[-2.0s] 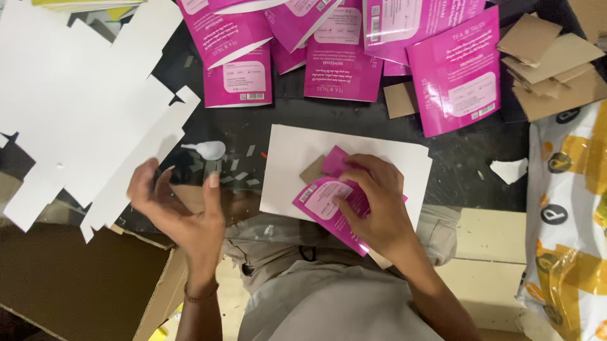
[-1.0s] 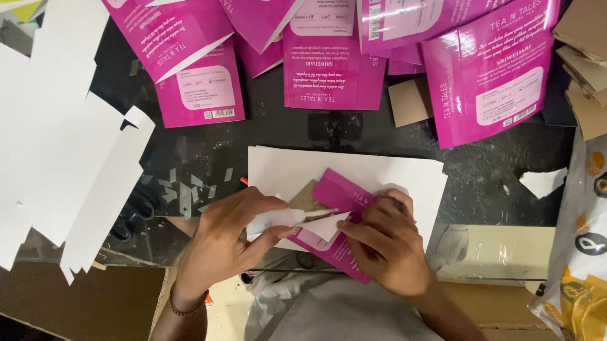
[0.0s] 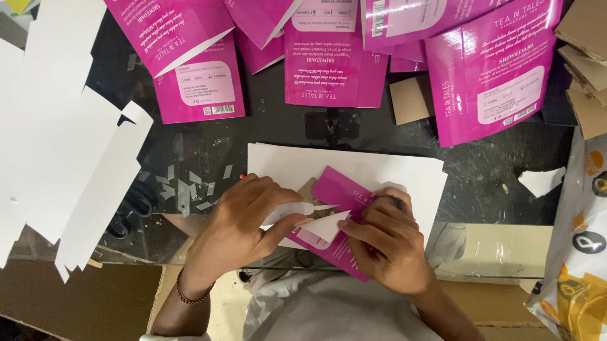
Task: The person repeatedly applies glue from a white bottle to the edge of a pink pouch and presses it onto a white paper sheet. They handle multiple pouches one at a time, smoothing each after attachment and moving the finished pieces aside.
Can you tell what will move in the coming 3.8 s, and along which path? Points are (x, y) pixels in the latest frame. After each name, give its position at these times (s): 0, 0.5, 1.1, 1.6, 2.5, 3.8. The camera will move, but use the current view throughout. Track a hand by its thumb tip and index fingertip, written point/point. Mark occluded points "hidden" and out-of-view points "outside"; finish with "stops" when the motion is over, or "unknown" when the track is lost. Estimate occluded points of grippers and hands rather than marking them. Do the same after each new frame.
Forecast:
white glue bottle: (289, 211) (261, 205) (238, 212) (177, 189) (176, 207) (176, 207)
brown cardboard strip: (337, 225) (337, 225) (337, 225) (337, 225) (349, 241) (366, 242)
pink paper pouch: (340, 221) (338, 226) (337, 240) (340, 254) (336, 252) (357, 288)
left hand: (306, 216)/(295, 205) (278, 210)/(268, 194) (256, 209)/(255, 201) (184, 199)/(165, 187) (139, 254)/(87, 237) (324, 253)/(293, 240)
right hand: (349, 223)/(343, 228) (347, 223)/(343, 229) (350, 227)/(340, 232) (346, 226)/(334, 219) (345, 240)/(326, 210) (401, 290)/(416, 276)

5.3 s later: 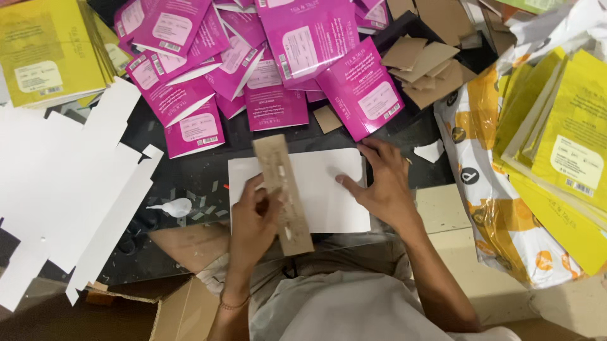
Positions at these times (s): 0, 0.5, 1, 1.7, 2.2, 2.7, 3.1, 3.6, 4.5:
brown cardboard strip: (284, 195) (285, 192) (292, 194) (291, 192) (294, 195) (319, 195) (329, 192) stops
left hand: (284, 193)/(272, 174) (280, 190)/(273, 175) (289, 190)/(282, 174) (288, 187)/(276, 166) (291, 189)/(277, 164) (316, 189)/(305, 164) (312, 187)/(320, 171) (327, 230)/(322, 203) (337, 240)/(325, 211)
right hand: (341, 180)/(358, 148) (351, 165)/(359, 141) (358, 161)/(364, 157) (374, 191)/(362, 155) (307, 185)/(324, 142) (355, 201)/(348, 165) (330, 199)/(332, 165) (332, 198)/(334, 163) (340, 202)/(330, 180)

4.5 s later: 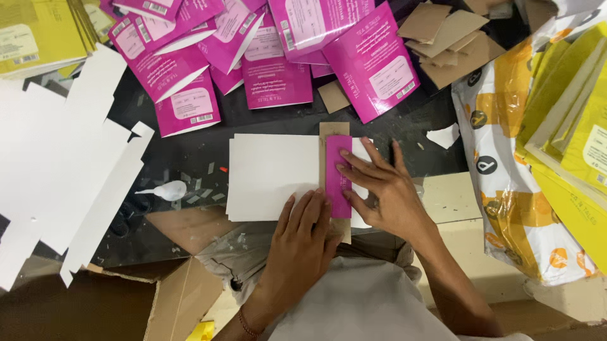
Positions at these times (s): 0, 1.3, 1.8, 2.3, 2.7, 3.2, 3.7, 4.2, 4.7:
white glue bottle: (170, 190) (230, 198) (273, 203) (275, 198) (281, 195) (283, 195) (282, 195) (284, 195) (287, 183)
left hand: (340, 232)/(329, 201) (247, 202)/(225, 181) (289, 206)/(284, 193) (290, 201)/(286, 194) (298, 196)/(293, 190) (301, 197)/(297, 192) (301, 196)/(296, 190) (302, 199)/(297, 192) (302, 186)/(298, 178)
right hand: (345, 192)/(336, 168) (343, 202)/(339, 184) (341, 198)/(345, 182) (340, 203)/(350, 190) stops

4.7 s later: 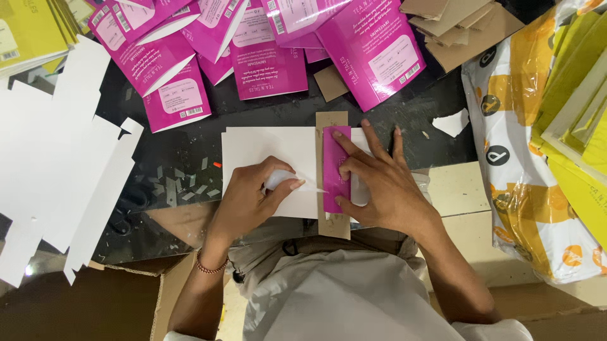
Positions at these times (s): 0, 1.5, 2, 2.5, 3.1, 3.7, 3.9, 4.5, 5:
white glue bottle: (282, 180) (283, 132) (206, 141) (171, 167) stops
pink paper pouch with white inside: (287, 171) (290, 172) (287, 171) (285, 172) (272, 169) (271, 166) (281, 165) (296, 165) (296, 168)
left hand: (298, 183)/(293, 174) (300, 126)/(294, 128) (199, 142)/(201, 123) (183, 167)/(171, 158) (201, 189)/(200, 184) (217, 189)/(210, 156) (242, 192)/(223, 148) (287, 165)/(296, 150) (304, 174)/(310, 142)
right hand: (337, 201)/(351, 184) (343, 183)/(347, 183) (341, 182)/(343, 180) (341, 184)/(337, 166) (320, 181)/(317, 164) (319, 180)/(316, 164) (318, 180)/(317, 164) (321, 186)/(319, 159) (325, 198)/(320, 160)

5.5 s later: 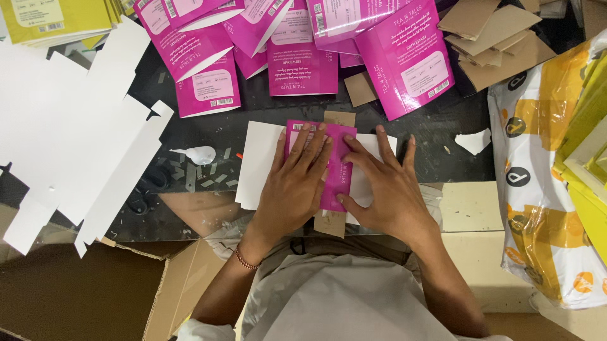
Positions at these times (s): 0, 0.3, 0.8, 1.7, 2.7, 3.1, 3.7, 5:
left hand: (321, 173)/(334, 141) (322, 175)/(333, 141) (321, 174)/(333, 141) (320, 177)/(333, 147) (322, 238)/(330, 212) (326, 214)/(328, 193) (335, 158)/(337, 140) (326, 126)/(323, 124)
right hand: (342, 199)/(343, 162) (343, 199)/(343, 161) (343, 198)/(342, 161) (342, 198)/(341, 162) (340, 200)/(345, 165) (342, 198)/(344, 163) (342, 198)/(342, 163) (340, 204)/(332, 172)

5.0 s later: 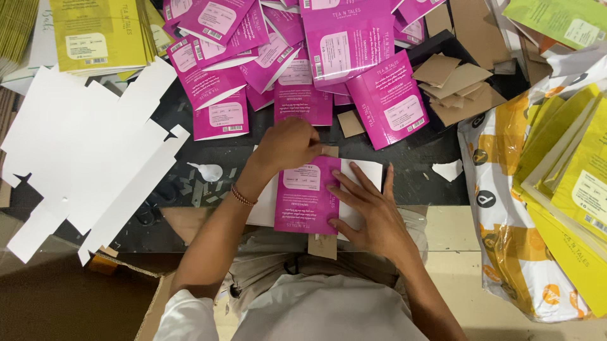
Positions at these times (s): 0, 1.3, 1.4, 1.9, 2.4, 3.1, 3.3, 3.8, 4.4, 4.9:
brown cardboard strip: (323, 202) (324, 236) (326, 242) (320, 191) (323, 193) (336, 194) (341, 195) (338, 196) (341, 200) (344, 195)
pink paper pouch with white inside: (308, 194) (306, 196) (307, 196) (299, 111) (235, 4) (241, 30) stops
left hand: (321, 152)/(319, 151) (305, 182)/(303, 160) (307, 181)/(298, 160) (268, 90)/(265, 92) (245, 21)/(181, 5) (331, 197)/(306, 160) (342, 201)/(308, 163) (348, 208)/(318, 161) (339, 204)/(336, 164) (332, 209)/(332, 182)
right hand: (332, 220)/(326, 190) (330, 247)/(335, 225) (313, 283)/(316, 244) (331, 259)/(316, 251) (334, 255)/(319, 247) (365, 203)/(389, 178) (365, 201)/(387, 176) (386, 215)/(375, 181) (348, 200)/(344, 170) (351, 198)/(351, 166)

